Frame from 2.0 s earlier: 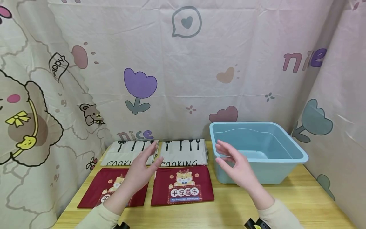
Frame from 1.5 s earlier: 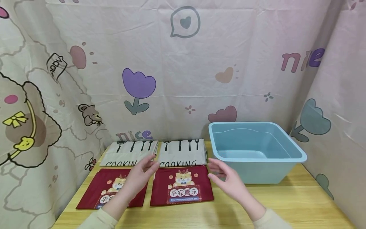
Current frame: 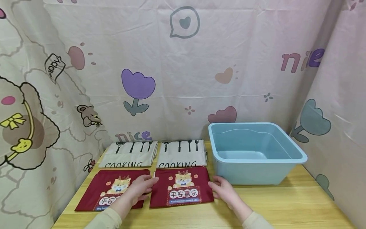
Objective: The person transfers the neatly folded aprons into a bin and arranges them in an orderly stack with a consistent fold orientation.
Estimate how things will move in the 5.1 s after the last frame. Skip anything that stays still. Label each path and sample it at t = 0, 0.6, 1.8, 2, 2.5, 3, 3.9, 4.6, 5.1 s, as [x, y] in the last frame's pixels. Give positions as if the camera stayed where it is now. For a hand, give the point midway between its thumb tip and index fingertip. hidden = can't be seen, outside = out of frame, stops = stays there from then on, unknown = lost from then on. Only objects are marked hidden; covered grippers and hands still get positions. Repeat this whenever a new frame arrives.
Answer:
red folded apron with cartoon print: [182, 186] [181, 187] [174, 180] [171, 177] [165, 168] [164, 159] [186, 140] [217, 132] [235, 130]
left hand: [150, 179] [149, 181] [139, 174] [135, 171] [126, 161] [125, 152] [144, 135] [175, 125] [194, 124]
right hand: [208, 182] [207, 183] [199, 177] [197, 174] [192, 164] [192, 154] [217, 136] [249, 128] [267, 127]

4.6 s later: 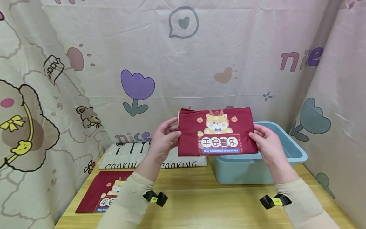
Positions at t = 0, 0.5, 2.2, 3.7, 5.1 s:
red folded apron with cartoon print: [217, 132] [235, 130] [254, 132] [242, 156] [242, 156]
left hand: [175, 125] [194, 124] [218, 127] [212, 139] [191, 148]
right hand: [249, 128] [267, 126] [284, 124] [261, 133] [231, 142]

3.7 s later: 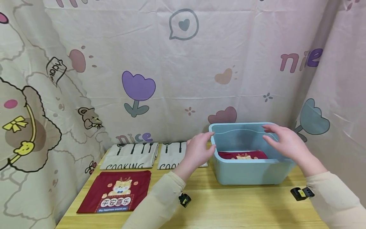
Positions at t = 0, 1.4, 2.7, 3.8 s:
left hand: [212, 140] [191, 148] [155, 161] [116, 172]
right hand: [261, 134] [231, 143] [193, 166] [174, 180]

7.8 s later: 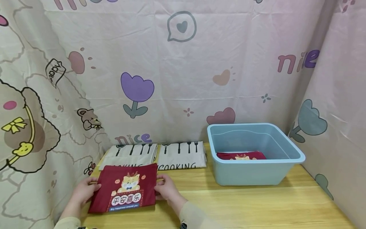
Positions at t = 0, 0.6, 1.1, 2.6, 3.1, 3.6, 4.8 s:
red folded apron with cartoon print: [125, 188] [132, 178] [139, 169] [161, 148] [177, 144] [193, 140] [230, 133]
left hand: [94, 185] [98, 176] [104, 167] [122, 146] [137, 142] [153, 138] [192, 129]
right hand: [150, 186] [158, 177] [166, 167] [194, 144] [209, 141] [225, 136] [262, 129]

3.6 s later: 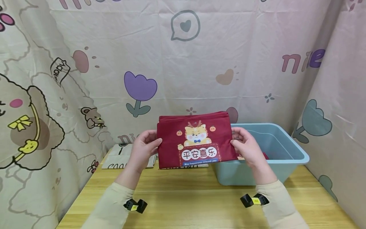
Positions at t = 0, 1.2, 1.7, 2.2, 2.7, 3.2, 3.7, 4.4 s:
red folded apron with cartoon print: [196, 140] [232, 132] [246, 132] [252, 134] [254, 138] [245, 154] stops
left hand: [156, 137] [195, 129] [209, 128] [216, 128] [219, 129] [218, 129] [213, 133] [201, 142]
right hand: [228, 136] [266, 129] [276, 126] unknown

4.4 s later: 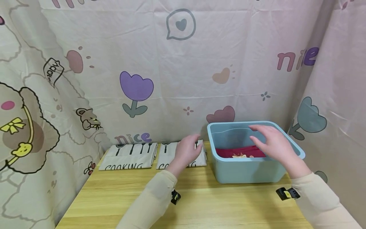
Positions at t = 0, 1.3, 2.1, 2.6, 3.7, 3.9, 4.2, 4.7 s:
white folded apron with utensil print: [173, 155] [181, 154] [182, 155] [181, 163] [178, 180] [177, 183] stops
left hand: [198, 141] [179, 158] [177, 166] [175, 175] [169, 197] [168, 200] [166, 198] [154, 183]
right hand: [248, 134] [218, 145] [202, 149] [198, 152] [191, 167] [192, 169] [193, 171] [194, 172]

